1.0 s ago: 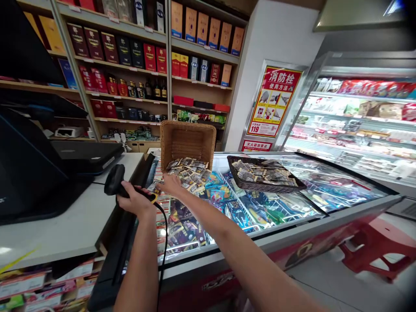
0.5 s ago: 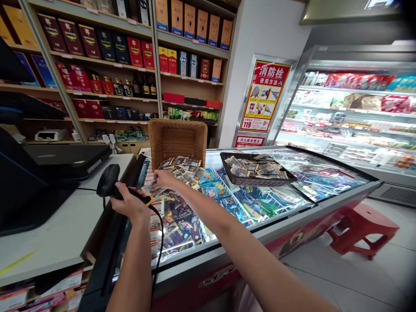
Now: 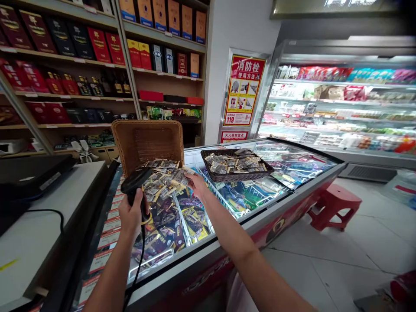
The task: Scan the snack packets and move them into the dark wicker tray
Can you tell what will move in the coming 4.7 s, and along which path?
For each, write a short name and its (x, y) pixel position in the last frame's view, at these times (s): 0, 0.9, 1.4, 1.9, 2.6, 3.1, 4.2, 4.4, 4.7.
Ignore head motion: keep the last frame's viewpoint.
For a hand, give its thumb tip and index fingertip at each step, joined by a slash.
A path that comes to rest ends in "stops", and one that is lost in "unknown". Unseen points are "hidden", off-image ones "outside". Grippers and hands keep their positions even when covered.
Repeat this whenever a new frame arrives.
black handheld barcode scanner: (135, 183) (165, 188) (129, 184) (95, 190) (110, 187) (168, 187) (153, 183) (132, 182) (94, 191)
clear gold-edged snack packet: (181, 176) (193, 172) (199, 164) hidden hidden hidden hidden hidden hidden
clear gold-edged snack packet: hidden hidden hidden hidden (172, 172) (197, 174) (203, 160) hidden hidden
left hand: (142, 189)/(141, 196) (167, 201)/(162, 208) (138, 186)/(136, 195) (101, 192)/(107, 200) (120, 187)/(121, 196) (167, 196)/(163, 205) (157, 192)/(152, 199) (137, 185)/(136, 194) (98, 194)/(105, 200)
right hand: (184, 174)/(191, 176) (198, 167)/(203, 174) (204, 162)/(206, 163) (154, 191)/(165, 187) (171, 171)/(176, 171) (204, 165)/(203, 172) (209, 161)/(208, 163) (203, 164)/(207, 164) (160, 191)/(166, 188)

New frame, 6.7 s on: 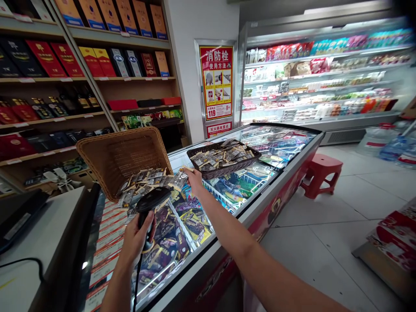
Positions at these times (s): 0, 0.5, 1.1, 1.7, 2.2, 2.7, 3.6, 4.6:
black handheld barcode scanner: (152, 201) (64, 226) (64, 232) (147, 203) (152, 202) (152, 202) hidden (79, 222)
clear gold-edged snack packet: hidden hidden (160, 193) (180, 180) (181, 178) (181, 178) hidden hidden
left hand: (154, 212)/(152, 224) (71, 225)/(85, 230) (72, 229)/(85, 236) (148, 215)/(147, 222) (152, 216)/(150, 224) (153, 215)/(150, 223) unknown
right hand: (185, 169)/(186, 171) (175, 176)/(178, 175) (166, 187)/(170, 187) (185, 169)/(185, 172) (187, 168)/(188, 172) (186, 169)/(186, 171) (181, 170)/(185, 168) (152, 204)/(162, 178)

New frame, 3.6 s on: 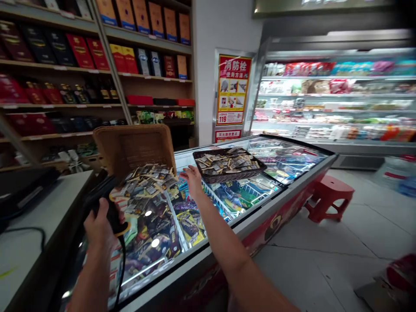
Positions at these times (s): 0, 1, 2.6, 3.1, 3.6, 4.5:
black handheld barcode scanner: hidden (84, 202) (133, 192) (30, 228) (48, 221) (144, 193)
clear gold-edged snack packet: hidden (160, 183) (188, 166) hidden hidden hidden
right hand: (185, 169)/(189, 168) (152, 198)/(165, 174) (194, 161)/(193, 165) (172, 180)/(179, 176) unknown

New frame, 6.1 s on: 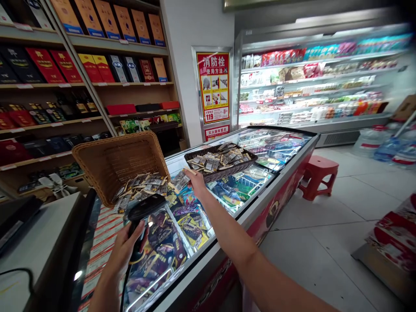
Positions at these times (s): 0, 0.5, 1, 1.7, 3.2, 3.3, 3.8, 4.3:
black handheld barcode scanner: (145, 210) (109, 221) (61, 236) (137, 208) (148, 207) (146, 207) (123, 208) (34, 258)
clear gold-edged snack packet: hidden hidden (158, 191) (180, 180) (179, 179) (179, 179) (183, 170) hidden
right hand: (185, 169)/(186, 172) (173, 179)/(177, 176) (161, 184)/(165, 185) (188, 173)/(189, 176) (188, 171)/(187, 174) (187, 171)/(187, 174) (192, 167)/(193, 168) (173, 179)/(175, 179)

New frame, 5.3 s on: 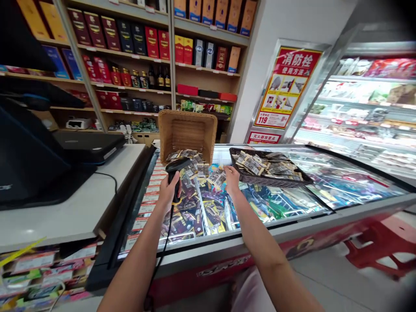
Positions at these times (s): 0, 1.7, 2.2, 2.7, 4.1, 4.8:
black handheld barcode scanner: (177, 167) (189, 168) (170, 163) (176, 165) (200, 175) (200, 174)
clear gold-edged snack packet: (218, 174) (245, 153) hidden hidden hidden hidden
clear gold-edged snack packet: hidden hidden hidden (200, 168) (224, 168) (224, 168)
left hand: (181, 171)/(177, 180) (191, 177)/(186, 184) (175, 166)/(172, 175) (182, 170)/(179, 178) (202, 186)/(194, 193) (200, 186)/(194, 193)
right hand: (224, 164)/(223, 167) (254, 154)/(252, 156) (233, 152)/(236, 152) (203, 172)/(208, 170) (233, 160)/(230, 162) (233, 161)/(229, 164)

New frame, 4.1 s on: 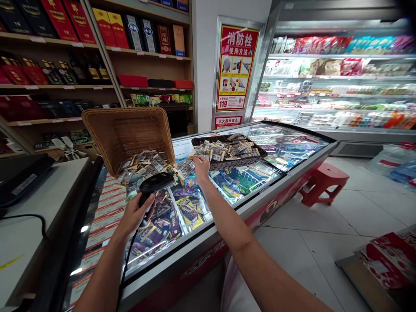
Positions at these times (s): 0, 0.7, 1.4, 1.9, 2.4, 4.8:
black handheld barcode scanner: (155, 184) (155, 183) (140, 173) (103, 178) (96, 177) (95, 176)
clear gold-edged snack packet: (187, 166) (186, 166) (206, 145) hidden hidden hidden
left hand: (159, 197)/(152, 206) (156, 197)/(153, 206) (146, 182)/(142, 190) (111, 183)/(110, 192) (102, 185)/(104, 192) (103, 181)/(104, 190)
right hand: (193, 156)/(192, 158) (193, 157)/(191, 160) (211, 144)/(210, 145) (147, 182)/(158, 176) (158, 155)/(159, 157) unknown

